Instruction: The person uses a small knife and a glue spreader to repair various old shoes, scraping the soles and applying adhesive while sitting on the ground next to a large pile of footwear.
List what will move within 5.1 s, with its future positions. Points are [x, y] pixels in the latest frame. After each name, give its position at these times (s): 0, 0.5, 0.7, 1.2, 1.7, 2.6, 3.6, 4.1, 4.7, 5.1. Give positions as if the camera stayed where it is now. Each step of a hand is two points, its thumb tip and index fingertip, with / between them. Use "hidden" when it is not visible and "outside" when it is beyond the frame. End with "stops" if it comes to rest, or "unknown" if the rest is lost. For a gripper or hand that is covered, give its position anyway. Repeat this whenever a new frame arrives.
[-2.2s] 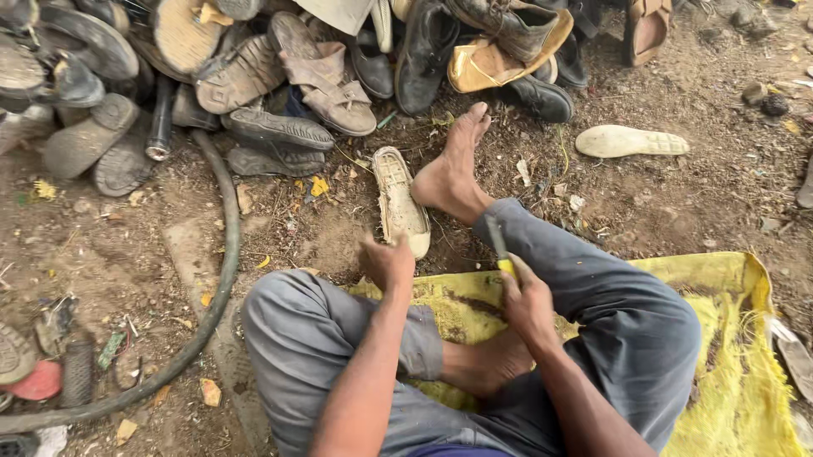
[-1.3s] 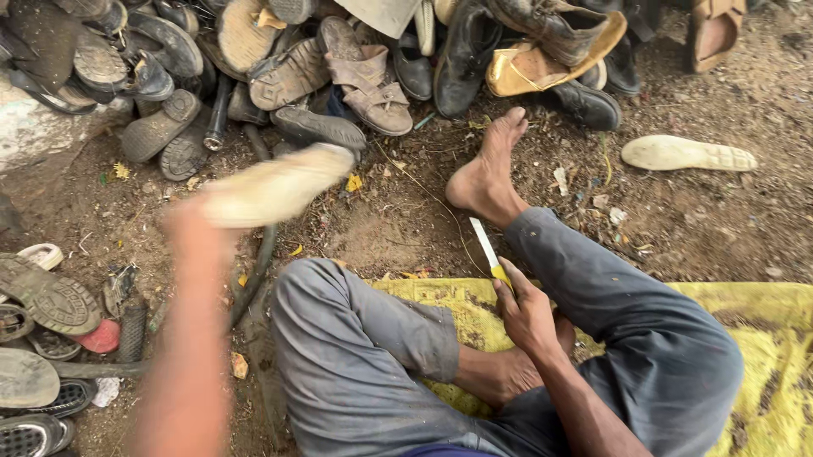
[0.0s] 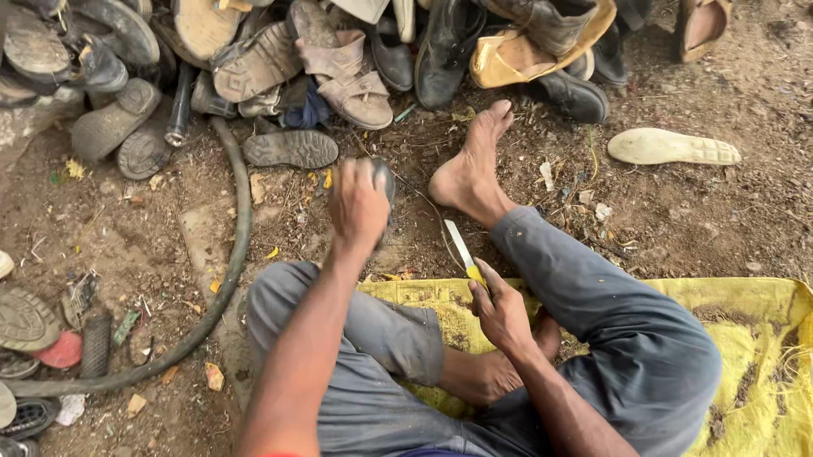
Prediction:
yellow-handled knife: [466, 258] [469, 268] [461, 273] [430, 230] [427, 232] [411, 237] [421, 244] [405, 252] [389, 271] [431, 290]
small black shoe: [379, 190] [404, 201] [407, 200] [410, 211] [409, 205] [411, 212] [419, 215] [419, 215] [411, 219] [436, 243]
left hand: [385, 181]/[372, 172] [395, 219]/[394, 211] [398, 220]/[400, 217] [408, 222]/[407, 223] [411, 217]/[409, 217] [405, 220]/[402, 214] [382, 231]/[393, 203] [386, 236]/[398, 207] [391, 227]/[389, 220] [433, 246]/[432, 241]
right hand: [471, 285]/[474, 261] [472, 293]/[478, 267] [468, 302]/[473, 275] [436, 248]/[438, 240] [433, 255]/[435, 235] [424, 252]/[417, 230] [424, 254]/[423, 238] [407, 263]/[411, 245] [392, 288]/[398, 268] [421, 300]/[431, 282]

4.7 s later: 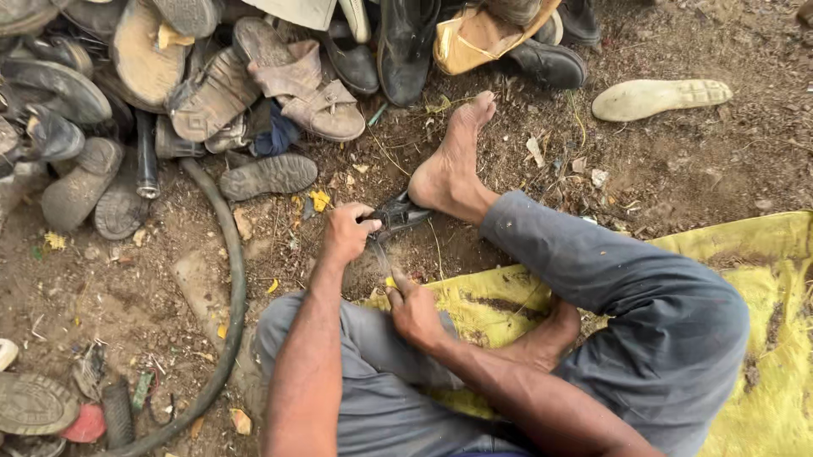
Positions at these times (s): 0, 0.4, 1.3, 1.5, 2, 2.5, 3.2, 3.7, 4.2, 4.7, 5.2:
yellow-handled knife: [385, 269] [429, 281] [466, 279] [467, 281] [469, 283] [470, 267] [458, 298] [469, 253] [444, 249] [436, 247] [431, 263]
small black shoe: [394, 216] [422, 236] [464, 237] [470, 248] [480, 251] [427, 240] [422, 238] [408, 239] [399, 236] [396, 238] [394, 241]
left hand: [378, 224]/[375, 217] [423, 236]/[422, 231] [477, 240]/[473, 231] [484, 235]/[484, 229] [483, 227]/[484, 222] [460, 258]/[455, 252] [455, 236]/[448, 228] [440, 229]/[434, 228] [418, 217]/[413, 217] [413, 219]/[411, 219] [405, 221]/[405, 219]
right hand: [390, 286]/[394, 264] [421, 293]/[429, 272] [472, 304]/[470, 294] [466, 285]/[467, 285] [468, 282]/[462, 287] [470, 269]/[469, 269] [467, 313]/[468, 310] [474, 271]/[477, 266] [449, 265]/[451, 262] [441, 258]/[442, 255] [431, 270]/[434, 268]

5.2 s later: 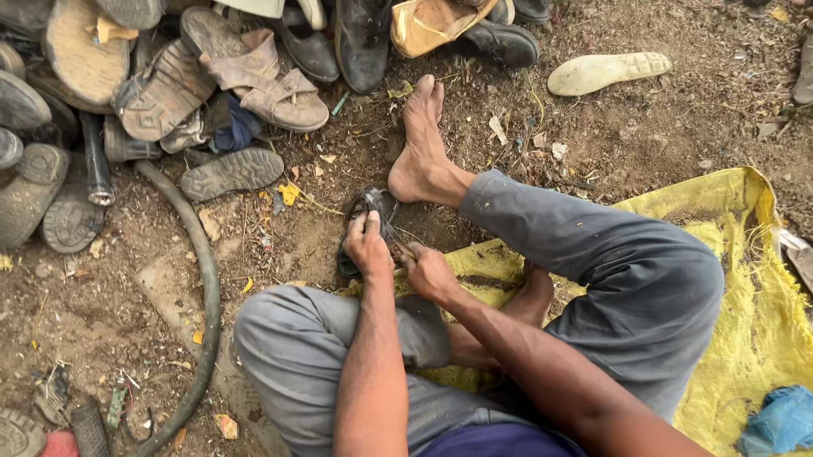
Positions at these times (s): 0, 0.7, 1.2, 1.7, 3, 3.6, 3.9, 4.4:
yellow-handled knife: [401, 249] [408, 255] [413, 232] [397, 252] [406, 237] [401, 258] [375, 247] [424, 235]
small black shoe: [362, 231] [361, 226] [361, 206] [366, 212] [380, 233] [388, 225] [380, 226] [388, 233]
black leather shoe upper: hidden hidden hidden hidden [333, 222] [323, 233] [334, 238] [297, 228]
left hand: [372, 209]/[372, 207] [366, 195]/[369, 199] [392, 213]/[379, 216] [383, 207]/[374, 210] [360, 237]/[343, 228] [350, 232]/[322, 229] [358, 244]/[332, 247] [316, 230]/[280, 234]
right hand: [403, 256]/[405, 253] [408, 268]/[405, 259] [419, 246]/[420, 247] [397, 249]/[397, 248] [413, 250]/[404, 229] [412, 267]/[402, 252] [385, 254]/[383, 253] [440, 268]/[430, 243]

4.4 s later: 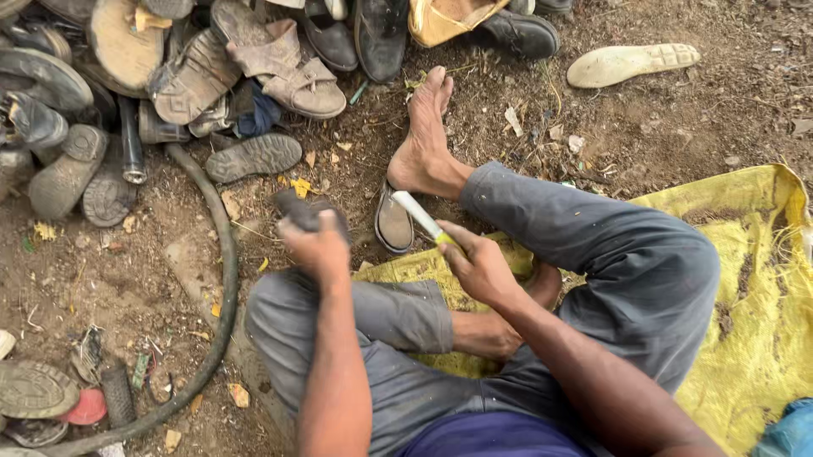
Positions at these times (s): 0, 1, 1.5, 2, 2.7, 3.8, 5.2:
yellow-handled knife: [427, 222] [442, 214] [464, 185] [482, 188] [420, 220] [422, 206] [398, 226]
black leather shoe upper: [306, 212] [356, 200] [516, 108] hidden hidden hidden hidden
dark shoe with dusty grey tread: [253, 159] [253, 159] [253, 159] [253, 159] [253, 147] [372, 201] [377, 202]
left hand: [324, 214]/[290, 216] [356, 222]/[350, 211] [542, 168]/[531, 170] [364, 231]/[359, 239] [244, 158]/[219, 125] [377, 222]/[368, 201] [376, 214]/[375, 210]
right hand: [440, 255]/[432, 230] [451, 233]/[441, 217] [482, 217]/[474, 200] [490, 209]/[482, 191] [428, 233]/[423, 216] [434, 230]/[430, 209] [413, 237]/[409, 231]

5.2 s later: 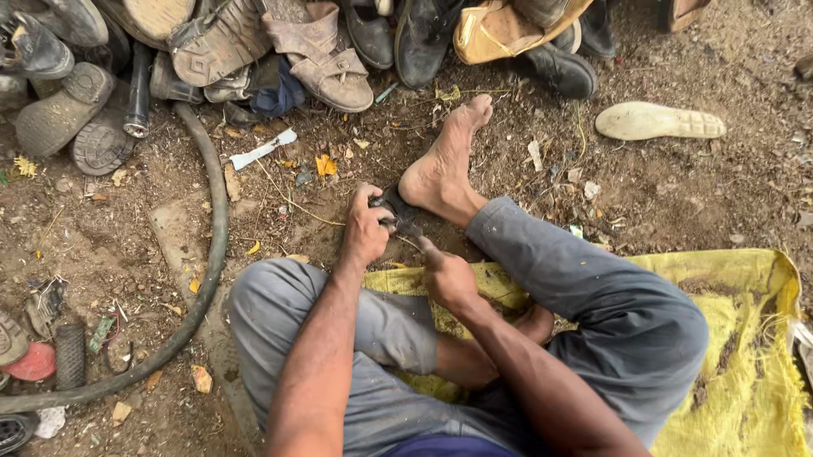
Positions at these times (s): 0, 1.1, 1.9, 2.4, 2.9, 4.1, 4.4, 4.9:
yellow-handled knife: [412, 241] [410, 284] [431, 309] [430, 308] [442, 282] [452, 282] [442, 276] [446, 284]
dark shoe with dusty grey tread: [394, 213] [400, 238] [424, 249] [429, 257] [444, 249] [459, 243] stops
left hand: [391, 225]/[392, 221] [408, 223]/[396, 206] [420, 223]/[421, 209] [416, 223]/[415, 227] [410, 288]/[418, 272] [464, 234]/[456, 235] [459, 225]/[454, 230] [445, 232]/[442, 228]
right hand: [425, 255]/[421, 248] [413, 297]/[415, 277] [432, 327]/[438, 300] [434, 328]/[437, 312] [451, 308]/[453, 291] [447, 293]/[446, 304] [436, 279]/[435, 285] [441, 293]/[438, 302]

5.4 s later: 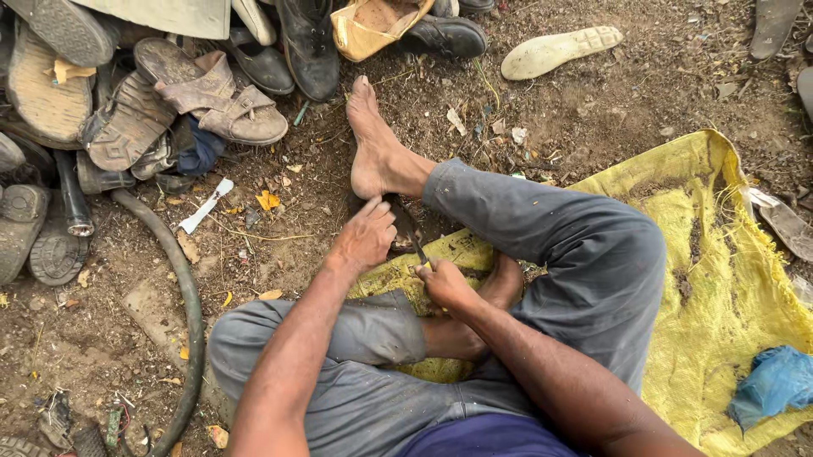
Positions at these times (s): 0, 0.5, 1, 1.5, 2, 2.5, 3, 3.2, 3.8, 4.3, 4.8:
yellow-handled knife: [423, 259] [397, 230] [383, 231] [362, 269] [372, 270] [398, 253] [401, 273] [406, 282] [407, 252] [383, 240] [380, 254]
dark shoe with dusty grey tread: [395, 225] [371, 233] [367, 234] [336, 234] [342, 239] [369, 233] [378, 238] [385, 238] [383, 231] [371, 230] [363, 225]
left hand: [388, 235]/[388, 234] [379, 217]/[375, 215] [368, 216]/[362, 219] [321, 206]/[317, 200] [318, 232]/[310, 232] [390, 250]/[377, 234] [394, 248]/[389, 239] [391, 246]/[394, 240] [366, 242]/[355, 236] [369, 235]/[351, 240] [345, 234]/[333, 245]
right hand: [417, 267]/[419, 277] [399, 235]/[405, 250] [383, 240]/[392, 254] [364, 274]/[373, 288] [373, 277]/[381, 292] [395, 259]/[404, 268] [400, 280]/[406, 289] [399, 286]/[406, 290] [418, 271]/[418, 256] [397, 259]/[392, 238] [386, 272]/[375, 245]

